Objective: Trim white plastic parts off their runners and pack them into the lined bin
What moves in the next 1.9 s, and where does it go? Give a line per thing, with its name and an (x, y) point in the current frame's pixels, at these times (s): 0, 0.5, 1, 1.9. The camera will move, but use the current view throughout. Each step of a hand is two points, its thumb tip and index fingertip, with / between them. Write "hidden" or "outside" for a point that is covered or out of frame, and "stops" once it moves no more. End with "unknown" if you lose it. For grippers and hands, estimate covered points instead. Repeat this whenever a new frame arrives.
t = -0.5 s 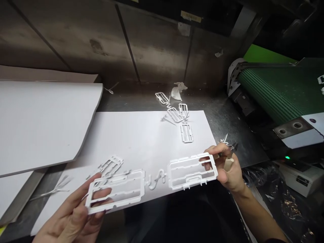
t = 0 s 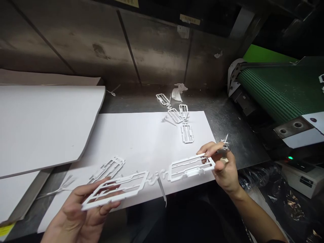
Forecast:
beige-handled cutters: (224, 157) (217, 153) (185, 155) (194, 172)
white plastic frame pair on runner: (157, 178) (156, 181) (129, 155) (185, 156)
right hand: (218, 167)/(206, 158) (202, 152)/(202, 161) (174, 156)/(173, 166) (187, 174)/(191, 188)

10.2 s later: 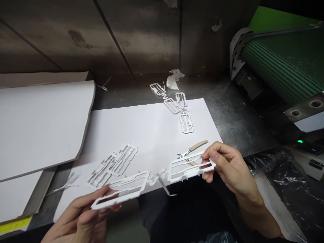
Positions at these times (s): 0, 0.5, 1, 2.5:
beige-handled cutters: (192, 154) (192, 154) (192, 154) (190, 163)
white plastic frame pair on runner: (158, 178) (175, 167) (174, 151) (183, 148)
right hand: (207, 151)/(202, 158) (204, 135)/(205, 140) (205, 146)/(203, 132) (182, 166)/(197, 176)

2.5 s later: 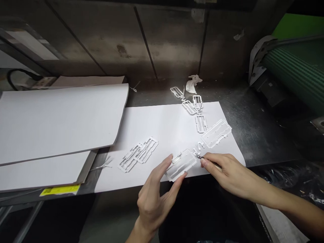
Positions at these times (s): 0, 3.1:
beige-handled cutters: (208, 161) (210, 153)
white plastic frame pair on runner: (199, 113) (196, 128)
right hand: (200, 162)/(213, 174) (223, 137)/(221, 134)

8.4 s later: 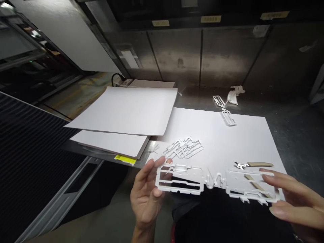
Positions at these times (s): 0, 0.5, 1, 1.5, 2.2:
beige-handled cutters: (251, 171) (251, 171) (251, 171) (244, 176) (235, 177)
white plastic frame pair on runner: (215, 181) (228, 161) (212, 151) (214, 154) (228, 163)
left hand: (159, 186)/(148, 163) (189, 160)/(189, 154) (201, 165)/(202, 160) (200, 165)/(202, 163) (211, 174)/(213, 173)
right hand: (277, 209)/(271, 214) (263, 152)/(260, 141) (259, 172)/(258, 149) (251, 187)/(238, 175) (230, 176)/(241, 196)

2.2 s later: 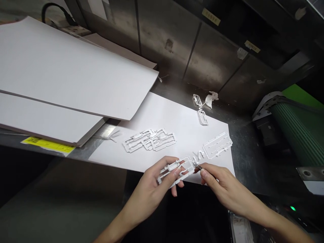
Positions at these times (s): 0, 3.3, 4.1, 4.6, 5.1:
beige-handled cutters: (202, 169) (218, 165) stops
white plastic frame pair on runner: hidden (231, 173) (205, 183) (203, 181) (202, 178)
right hand: (200, 169)/(204, 186) (280, 203)/(282, 205) (241, 200)/(244, 200) (247, 196)/(264, 190) (250, 210)/(249, 175)

